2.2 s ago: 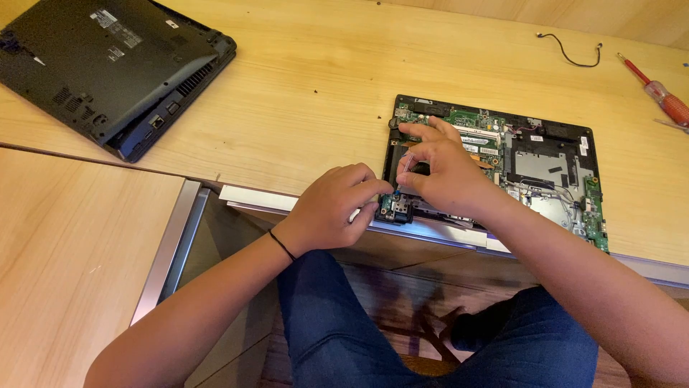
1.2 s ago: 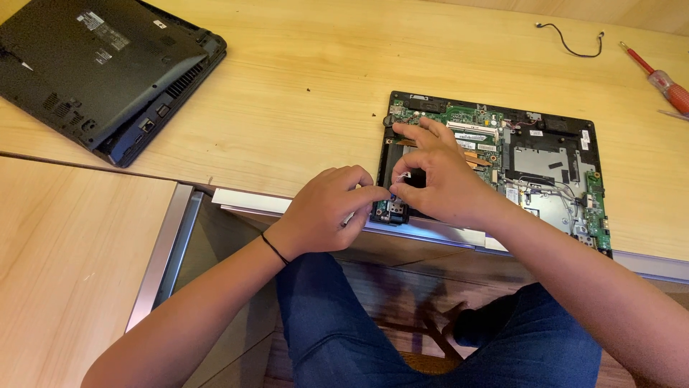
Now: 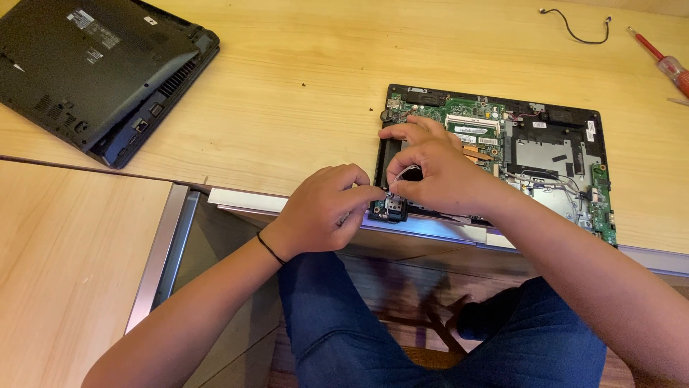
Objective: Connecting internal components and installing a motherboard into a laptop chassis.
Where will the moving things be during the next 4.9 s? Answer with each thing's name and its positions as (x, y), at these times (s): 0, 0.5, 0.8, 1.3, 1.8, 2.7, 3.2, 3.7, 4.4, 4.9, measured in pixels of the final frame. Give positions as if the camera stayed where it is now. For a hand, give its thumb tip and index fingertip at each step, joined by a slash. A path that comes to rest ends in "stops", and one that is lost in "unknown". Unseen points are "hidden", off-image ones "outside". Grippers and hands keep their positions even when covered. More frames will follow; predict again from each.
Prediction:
white ribbon cable with blue tips: (403, 172) (400, 171) (399, 173) (398, 174) (400, 173) (402, 165) (418, 159) (420, 160) (423, 149) (428, 150)
right hand: (392, 191)/(390, 188) (391, 191)/(391, 188) (391, 192)/(391, 189) (390, 193)/(390, 189) (389, 191)/(391, 190) (392, 177)/(391, 181) (397, 172)/(404, 171) (399, 168)/(403, 172) (417, 155)/(412, 161) (417, 157)/(412, 160)

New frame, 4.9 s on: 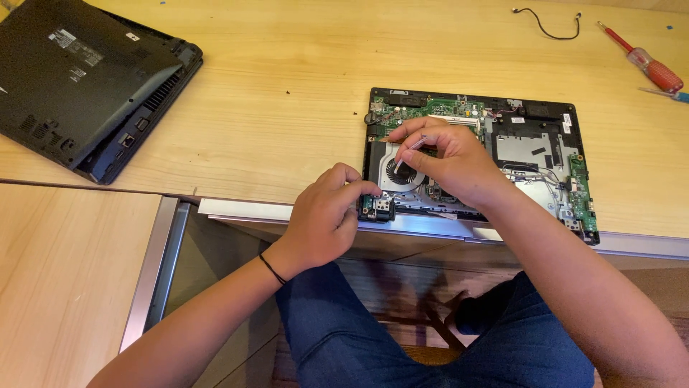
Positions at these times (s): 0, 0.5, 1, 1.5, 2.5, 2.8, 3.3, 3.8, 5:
open laptop chassis with motherboard: (478, 163) (478, 163) (478, 163) (478, 163) (478, 163) (478, 163) (478, 163) (478, 163) (448, 157)
white ribbon cable with blue tips: (411, 150) (398, 164) (386, 174) (384, 177) (382, 176) (382, 175) (384, 173) (390, 167) (519, 123)
left hand: (348, 207)/(377, 193) (342, 202)/(369, 192) (345, 199)/(369, 196) (347, 199)/(369, 199) (347, 201)/(372, 200) (347, 202)/(375, 198) (342, 202)/(370, 199) (348, 207)/(375, 198) (327, 134)/(329, 113)
right hand: (401, 157)/(396, 160) (383, 177)/(383, 173) (378, 186)/(383, 183) (377, 186)/(381, 184) (374, 188)/(377, 186) (376, 188)/(378, 188) (377, 185)/(380, 183) (383, 178)/(383, 178) (508, 125)/(506, 127)

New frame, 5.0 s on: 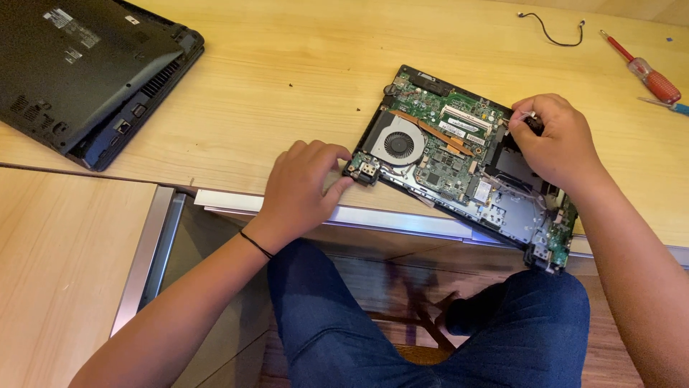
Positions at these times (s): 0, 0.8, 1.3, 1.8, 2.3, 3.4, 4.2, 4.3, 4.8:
open laptop chassis with motherboard: (472, 167) (462, 177) stops
white ribbon cable with blue tips: (526, 115) (557, 186) (469, 93) (457, 83) (400, 77) stops
left hand: (349, 182)/(347, 162) (361, 200)/(373, 164) (433, 95)/(439, 84) (435, 96)/(438, 90) (395, 74)/(402, 68) (380, 84)/(390, 82) stops
right hand: (517, 120)/(514, 121) (546, 191)/(542, 194) (465, 88)/(458, 97) (474, 83)/(476, 68) (406, 74)/(406, 72) (407, 85)/(405, 85) stops

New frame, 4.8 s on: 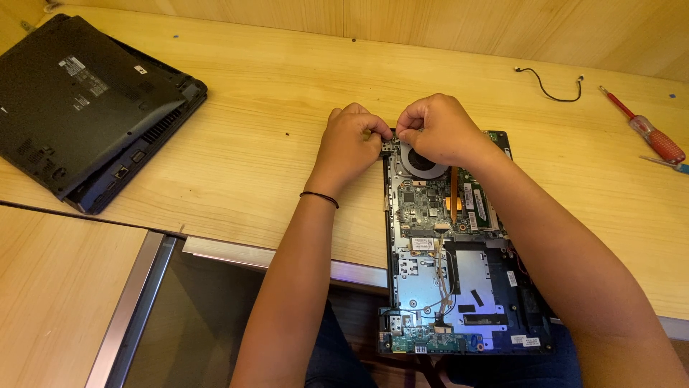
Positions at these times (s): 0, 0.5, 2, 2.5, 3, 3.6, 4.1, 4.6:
white ribbon cable with blue tips: (395, 133) (396, 132) (396, 132) (399, 124) (397, 127) (402, 132) (415, 136) (413, 146)
right hand: (405, 136)/(400, 137) (406, 134)/(401, 136) (401, 135)/(397, 135) (400, 133)/(393, 130) (402, 133)/(387, 131) (409, 132)/(402, 130) (431, 136)/(430, 129) (431, 146)/(425, 143)

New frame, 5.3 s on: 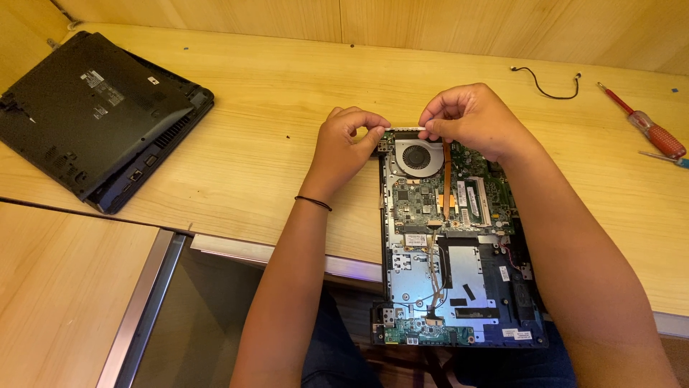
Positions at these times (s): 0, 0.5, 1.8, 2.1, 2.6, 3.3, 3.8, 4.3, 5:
open laptop chassis with motherboard: (454, 230) (456, 231) (508, 236) (505, 227) stops
white ribbon cable with blue tips: (406, 128) (432, 105) (579, 305) (554, 306) (525, 310) (497, 321) (493, 313) (480, 306) (435, 275)
left hand: (382, 130)/(387, 127) (386, 149)/(391, 122) (424, 311)/(402, 279) (433, 318)/(421, 290) (431, 318)/(421, 286) (425, 315)/(426, 294) (418, 319)/(425, 292) (488, 345)/(481, 300) (446, 272)/(451, 268)
right hand: (427, 133)/(420, 125) (441, 105)/(437, 97) (589, 309)/(589, 301) (579, 312)/(577, 305) (553, 319)/(549, 314) (523, 313)/(518, 311) (513, 317)/(507, 314) (492, 314)/(485, 308) (553, 274)/(549, 264)

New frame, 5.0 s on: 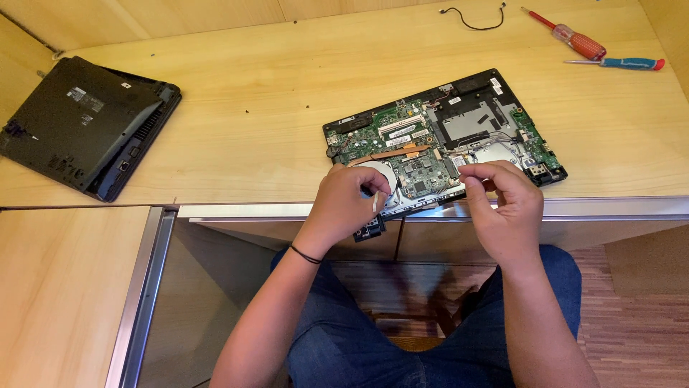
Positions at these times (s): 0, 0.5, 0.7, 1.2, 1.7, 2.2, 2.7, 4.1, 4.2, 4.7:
white ribbon cable with blue tips: (376, 200) (390, 177) (391, 177) (394, 194) (401, 191) hidden hidden hidden hidden hidden
left hand: (384, 196)/(388, 192) (394, 193)/(399, 184) (397, 200)/(399, 179) (383, 207)/(390, 192) (386, 185)/(397, 191) (394, 179)/(391, 193) (402, 180)/(391, 197) (402, 187)/(393, 193) stops
right hand: (467, 177)/(461, 168) (424, 189)/(417, 186) (408, 189)/(405, 188) (402, 191)/(401, 193) (404, 192)/(404, 191) (426, 183)/(423, 184) (459, 173)/(456, 172) (464, 176)/(459, 176) (466, 176)/(459, 176) (472, 177)/(465, 177)

